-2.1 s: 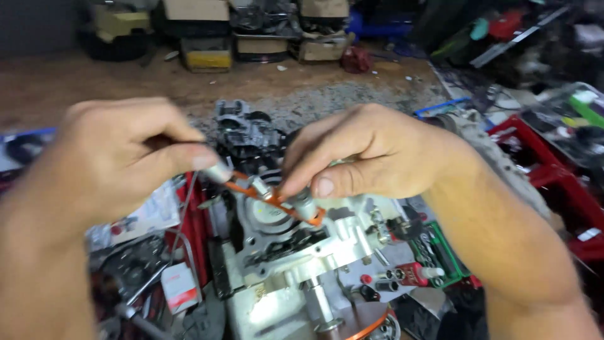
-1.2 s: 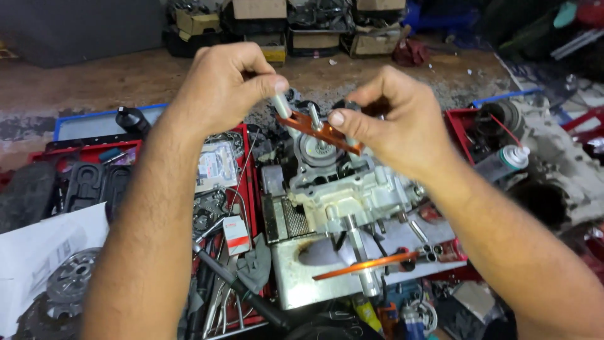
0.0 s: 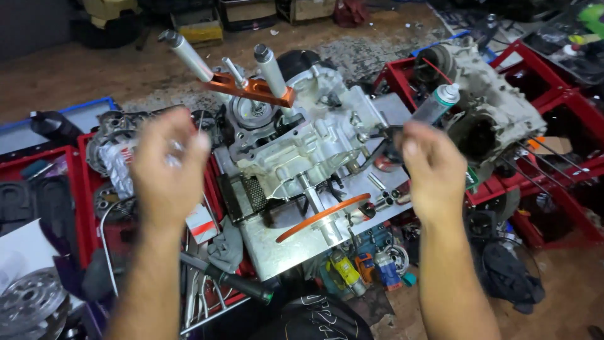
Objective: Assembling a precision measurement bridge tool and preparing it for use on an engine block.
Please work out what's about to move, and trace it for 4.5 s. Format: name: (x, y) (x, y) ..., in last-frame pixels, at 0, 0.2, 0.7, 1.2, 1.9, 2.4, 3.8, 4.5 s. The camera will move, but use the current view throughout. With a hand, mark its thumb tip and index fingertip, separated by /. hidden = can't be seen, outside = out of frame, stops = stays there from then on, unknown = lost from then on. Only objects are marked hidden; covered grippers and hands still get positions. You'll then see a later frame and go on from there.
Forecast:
long screwdriver with green and black handle: hidden hidden hidden hidden (181, 167) (167, 130) (157, 223) (113, 328)
purple box of clutch plates: (28, 288) (28, 288) (28, 288) (28, 288) (28, 288) (28, 288) (27, 323) outside
torque wrench with green-ringed grip: (222, 276) (222, 276) (222, 276) (222, 276) (220, 271) (209, 285) (155, 271) (155, 271)
left hand: (200, 136)/(186, 113) (227, 188)/(222, 173) (226, 272)/(225, 262) (186, 271)/(183, 270) (184, 242)/(180, 232) (175, 220)/(177, 217) outside outside
right hand: (405, 146)/(409, 127) (391, 198)/(389, 190) (374, 247)/(370, 248) (357, 318)/(355, 311) (277, 296)/(270, 271) (263, 321)/(241, 296) (171, 294)/(170, 289) (84, 331)/(102, 303)

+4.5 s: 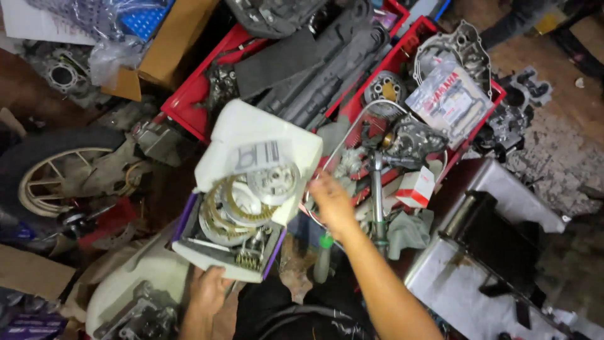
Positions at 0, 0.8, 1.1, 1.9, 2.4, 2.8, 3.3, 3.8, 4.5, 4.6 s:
long screwdriver with green and black handle: (327, 203) (285, 180) (282, 177) (238, 127) (235, 131) (231, 131) (309, 110) (294, 123) (268, 169) (270, 173)
purple box of clutch plates: (243, 200) (217, 212) (217, 216) (215, 217) (210, 221) (215, 210) (252, 143) (270, 124) (274, 122) (283, 130)
long black plastic tool case: (326, 76) (326, 76) (326, 76) (370, 30) (342, 68) stops
dark foam pad: (276, 61) (276, 61) (276, 61) (286, 60) (285, 48) (285, 48) (285, 48) (285, 48) hidden hidden
left hand: (224, 270)/(217, 253) (210, 280)/(203, 263) (212, 284)/(203, 277) (213, 285)/(203, 280) (196, 281)/(188, 270) (194, 278)/(182, 280) (224, 202)/(214, 183) (251, 169)/(235, 157) (309, 159)/(314, 148) (324, 162)/(333, 151)
right hand: (315, 183)/(323, 168) (268, 200)/(280, 179) (264, 203)/(283, 181) (244, 144)/(271, 128) (248, 162)/(267, 140) (254, 162)/(259, 141) (323, 116)/(309, 101) (325, 111)/(319, 108) (279, 157)/(269, 145) (290, 155)/(273, 150)

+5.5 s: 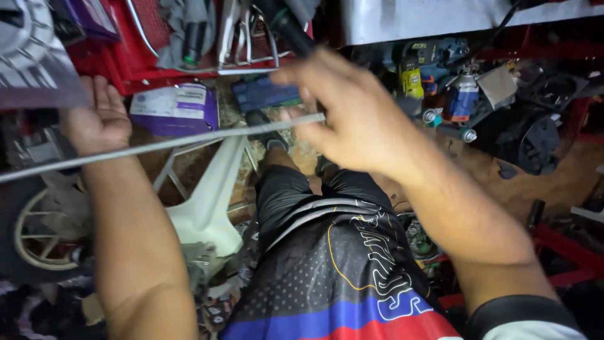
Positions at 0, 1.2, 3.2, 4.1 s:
long screwdriver with green and black handle: (236, 133) (365, 130) (355, 141) (379, 192)
purple box of clutch plates: (42, 38) hidden outside hidden
left hand: (66, 90)/(71, 80) (313, 132)/(310, 132) outside unknown
right hand: (297, 115)/(276, 81) (387, 159)/(389, 149) (384, 171)/(372, 160) (377, 216)/(377, 219)

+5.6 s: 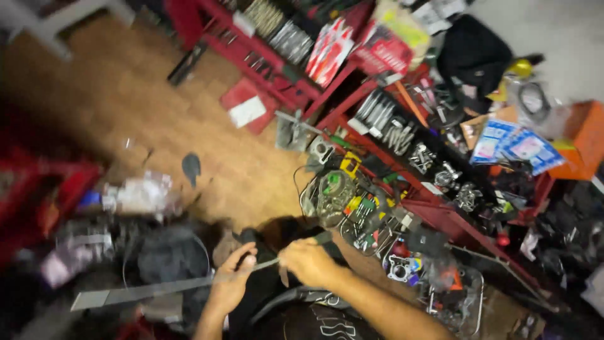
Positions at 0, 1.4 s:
long screwdriver with green and black handle: (236, 272) (290, 92)
left hand: (252, 258)/(255, 245) outside
right hand: (284, 261)/(284, 262) (303, 146)/(302, 162)

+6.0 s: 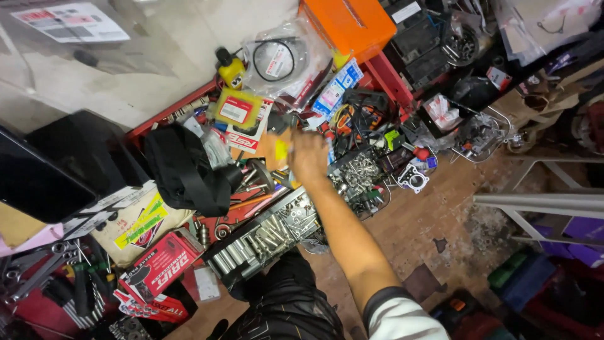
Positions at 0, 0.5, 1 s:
blue and white parts packet: (321, 146) (307, 157) (307, 157)
right hand: (291, 153)/(293, 130) outside outside

